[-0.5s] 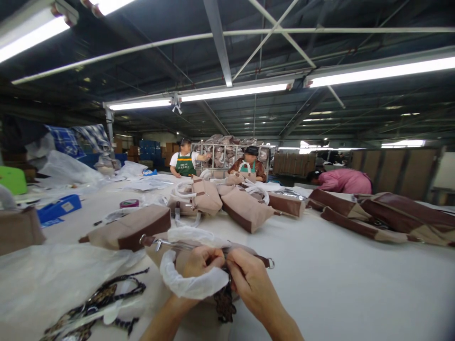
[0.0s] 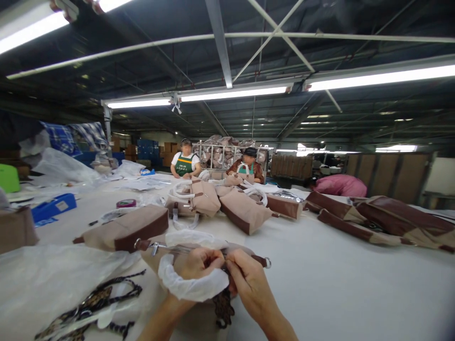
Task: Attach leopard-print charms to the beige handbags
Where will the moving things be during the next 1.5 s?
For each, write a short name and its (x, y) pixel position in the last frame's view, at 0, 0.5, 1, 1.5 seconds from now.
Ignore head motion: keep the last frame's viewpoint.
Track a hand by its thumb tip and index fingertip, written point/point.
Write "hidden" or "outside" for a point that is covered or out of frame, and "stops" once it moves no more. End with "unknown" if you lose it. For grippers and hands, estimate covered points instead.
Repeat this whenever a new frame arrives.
leopard-print charm with dark cord: (223, 305) (225, 306) (229, 313) (225, 309)
left hand: (223, 261)/(218, 270) (220, 262)/(222, 272) (221, 261)/(226, 276) (220, 266)/(223, 277)

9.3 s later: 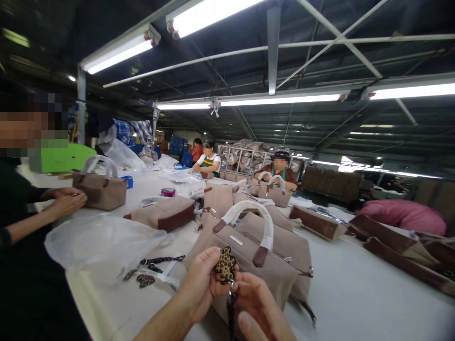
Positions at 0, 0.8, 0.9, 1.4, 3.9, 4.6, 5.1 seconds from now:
beige handbag with white-wrapped handles: (245, 265) (245, 265) (245, 265) (245, 265) (245, 265) (249, 242) (245, 250)
leopard-print charm with dark cord: (226, 267) (226, 265) (227, 274) (243, 300) (289, 281) (293, 272) (286, 268)
left hand: (223, 249)/(223, 258) (221, 247)/(220, 255) (219, 254)/(215, 245) (237, 279)/(243, 279) (268, 254)/(266, 264) (275, 219)/(265, 220) (274, 258)/(272, 245)
right hand: (247, 312)/(235, 279) (247, 287)/(244, 282) (248, 283)/(248, 279) (256, 289)/(256, 288) (280, 272)/(282, 277) (286, 256)/(285, 261) (277, 258)/(279, 261)

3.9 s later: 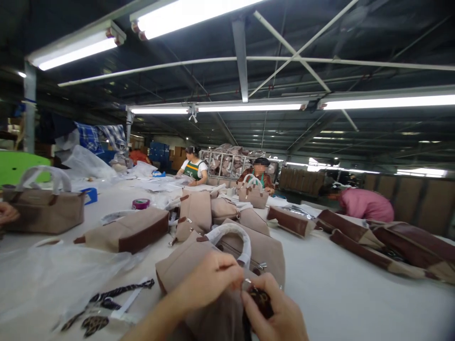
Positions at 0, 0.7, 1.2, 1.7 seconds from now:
beige handbag with white-wrapped handles: (203, 284) (206, 267) (196, 283) (209, 287)
leopard-print charm with dark cord: (259, 298) (261, 287) (253, 285) (255, 282)
left hand: (237, 270)/(235, 283) (244, 229)/(234, 230) (240, 276)/(239, 260) (245, 270)/(240, 261)
right hand: (249, 289)/(252, 294) (253, 271)/(255, 275) (244, 274)/(248, 277) (253, 281)/(246, 271)

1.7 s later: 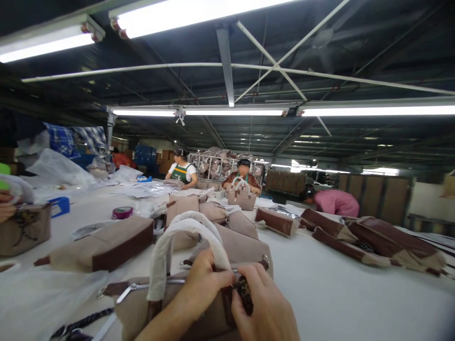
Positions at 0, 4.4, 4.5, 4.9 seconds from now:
beige handbag with white-wrapped handles: (192, 308) (200, 287) (195, 305) (192, 322)
leopard-print charm with dark cord: (243, 292) hidden (221, 287) (223, 290)
left hand: (233, 280)/(228, 271) (226, 272)/(228, 270) (224, 277)/(229, 278) (222, 282)/(230, 278)

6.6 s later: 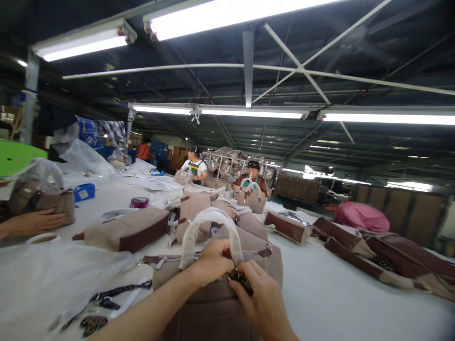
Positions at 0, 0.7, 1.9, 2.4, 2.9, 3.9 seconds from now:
beige handbag with white-wrapped handles: (213, 301) (212, 302) (211, 311) (211, 302) (210, 305) (208, 305)
leopard-print charm with dark cord: (241, 279) (234, 279) (239, 286) (236, 284) (232, 283) (229, 276)
left hand: (230, 271)/(239, 264) (238, 254)/(237, 257) (244, 273)/(235, 281) (242, 261)/(240, 266) (243, 259)/(239, 266) (237, 251)/(236, 259)
right hand: (236, 280)/(235, 280) (234, 280)/(231, 280) (232, 286)/(234, 288) (236, 288)/(237, 294) (227, 289)/(233, 294) (229, 281)/(232, 285)

